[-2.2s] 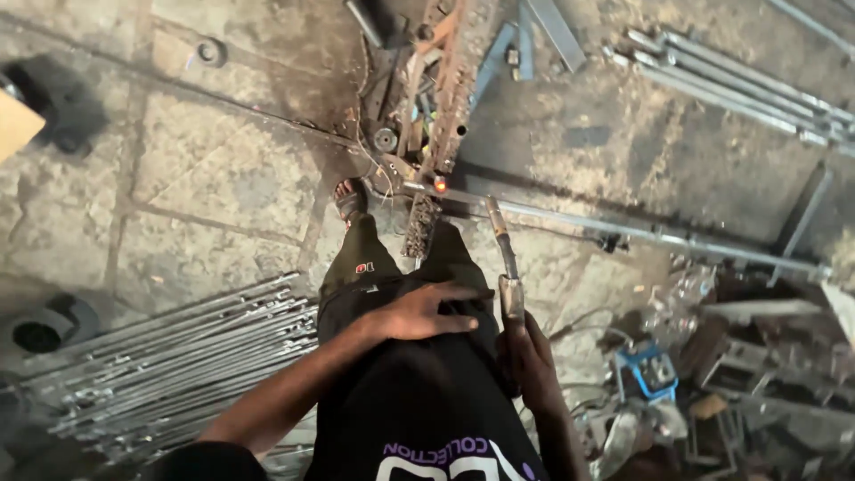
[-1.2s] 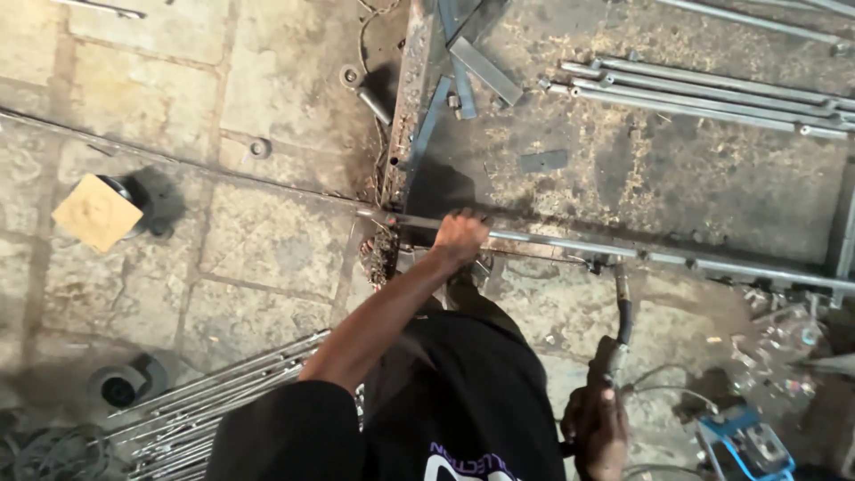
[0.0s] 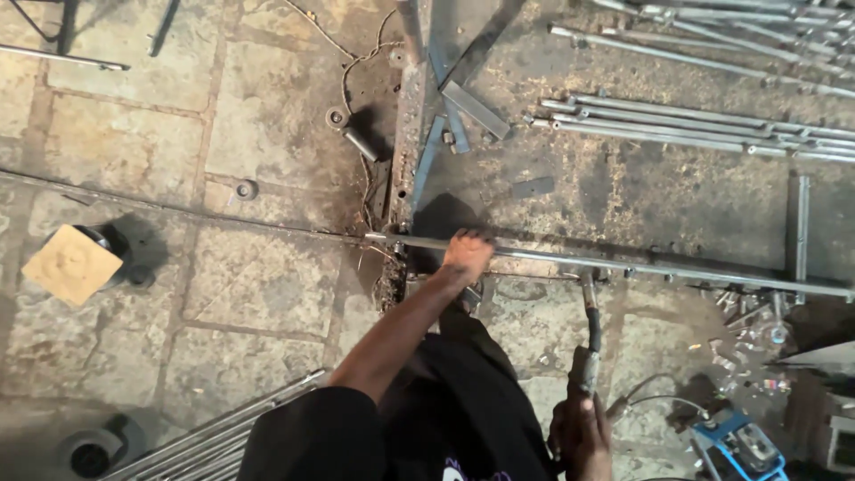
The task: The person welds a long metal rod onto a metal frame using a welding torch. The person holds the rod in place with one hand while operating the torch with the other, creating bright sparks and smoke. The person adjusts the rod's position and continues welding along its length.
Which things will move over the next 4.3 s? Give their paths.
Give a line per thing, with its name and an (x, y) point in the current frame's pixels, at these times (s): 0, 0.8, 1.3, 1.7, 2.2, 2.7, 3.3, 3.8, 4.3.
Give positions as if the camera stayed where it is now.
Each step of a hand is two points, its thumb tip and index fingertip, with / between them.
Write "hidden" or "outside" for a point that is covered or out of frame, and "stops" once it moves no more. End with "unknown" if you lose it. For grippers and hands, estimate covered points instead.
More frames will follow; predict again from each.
welding torch: (586, 363) (489, 325) (448, 294) (445, 292) (442, 291) (450, 292) stops
long metal rod: (612, 265) (531, 244) stops
left hand: (487, 253)/(489, 248) (470, 365)/(481, 320) (445, 347)/(440, 307) stops
right hand: (587, 397)/(567, 384) (512, 336)/(494, 344) (461, 314)/(453, 329) (461, 313)/(455, 332) (460, 313)/(455, 338) (466, 315)/(453, 318) (460, 309)/(456, 333) stops

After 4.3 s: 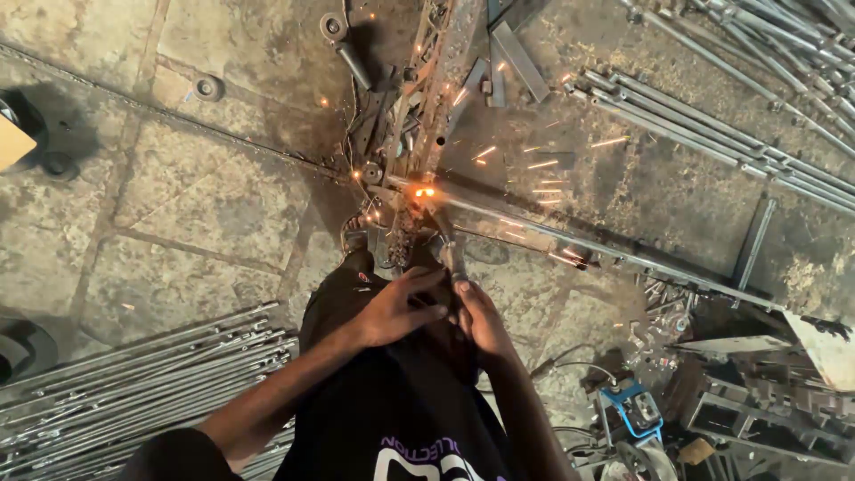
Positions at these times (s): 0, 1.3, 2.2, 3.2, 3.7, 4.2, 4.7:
right hand: (465, 283)/(449, 297) (466, 283)/(447, 281) (467, 283)/(448, 282) (467, 280)/(449, 280) (468, 279)/(450, 286) (468, 279)/(445, 278) (466, 279)/(450, 289)

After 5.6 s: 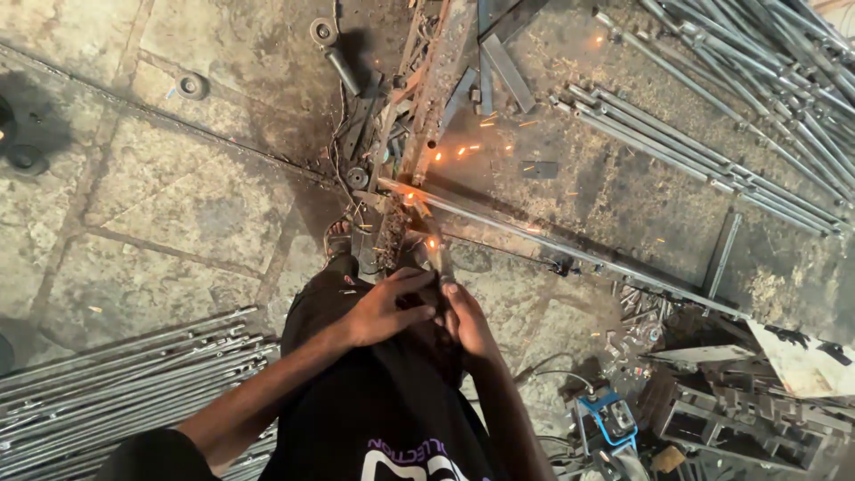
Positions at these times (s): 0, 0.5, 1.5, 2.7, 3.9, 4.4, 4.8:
welding torch: (441, 262) (440, 260) (444, 260) (442, 262) (444, 262) (447, 271) (475, 292)
left hand: (430, 315)/(432, 273) (431, 315)/(432, 272) (432, 314)/(437, 272) (431, 317)/(435, 272) (428, 314)/(431, 270) (431, 314)/(433, 280) (461, 325)/(464, 295)
right hand: (453, 285)/(436, 294) (452, 283)/(435, 291) (453, 283)/(428, 285) (454, 283)/(432, 295) (452, 291)/(435, 287) (453, 297)/(438, 285) (479, 322)/(469, 323)

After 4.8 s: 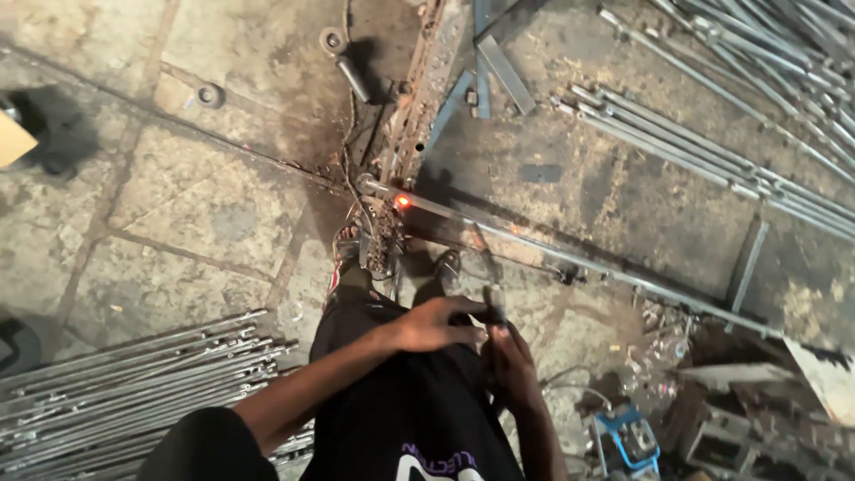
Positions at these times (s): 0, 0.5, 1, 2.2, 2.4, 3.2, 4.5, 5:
welding torch: (493, 302) (520, 328) (516, 318) (520, 301) stops
left hand: (478, 335)/(482, 305) (501, 357)/(507, 324) (507, 369)/(509, 325) (516, 355)/(514, 311) stops
right hand: (497, 332)/(487, 334) (533, 346)/(521, 357) (523, 347)/(510, 353) (526, 323)/(505, 321) stops

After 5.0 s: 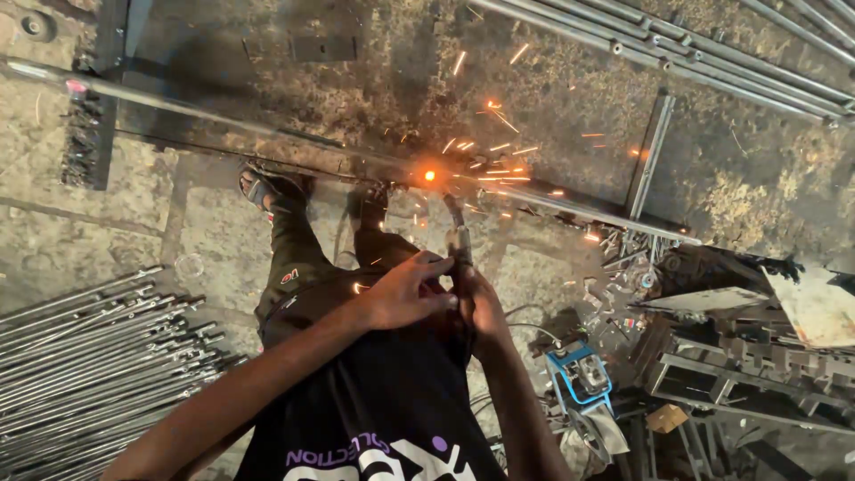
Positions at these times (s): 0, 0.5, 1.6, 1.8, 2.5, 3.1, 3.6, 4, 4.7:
right hand: (471, 268)/(449, 274) (478, 262)/(453, 252) (464, 256)/(444, 270) (468, 260)/(443, 258) (468, 259)/(443, 257) (462, 254)/(441, 262) (468, 257)/(444, 250) stops

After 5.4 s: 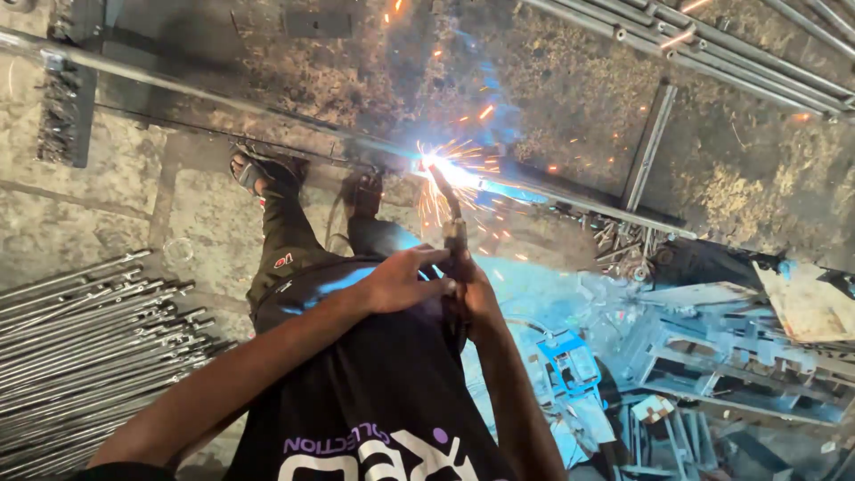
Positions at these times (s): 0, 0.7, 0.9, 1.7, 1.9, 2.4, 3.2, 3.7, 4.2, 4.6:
welding torch: (456, 238) (459, 239) (459, 239) (457, 240) (456, 240) (457, 241) (478, 260) (479, 258) stops
left hand: (450, 288)/(456, 261) (451, 289)/(455, 264) (453, 290)/(453, 255) (454, 291)/(457, 260) (451, 291)/(456, 261) (451, 290)/(459, 262) (462, 317)/(470, 285) (467, 307)/(468, 270) (462, 306)/(467, 270) (463, 300)/(468, 267)
right hand: (467, 254)/(440, 253) (469, 256)/(446, 250) (470, 255)/(443, 257) (469, 254)/(441, 257) (467, 254)/(438, 259) (469, 254)/(440, 257) (486, 276)/(467, 256) (482, 279)/(454, 273) (483, 273)/(452, 270) (480, 270)/(453, 273)

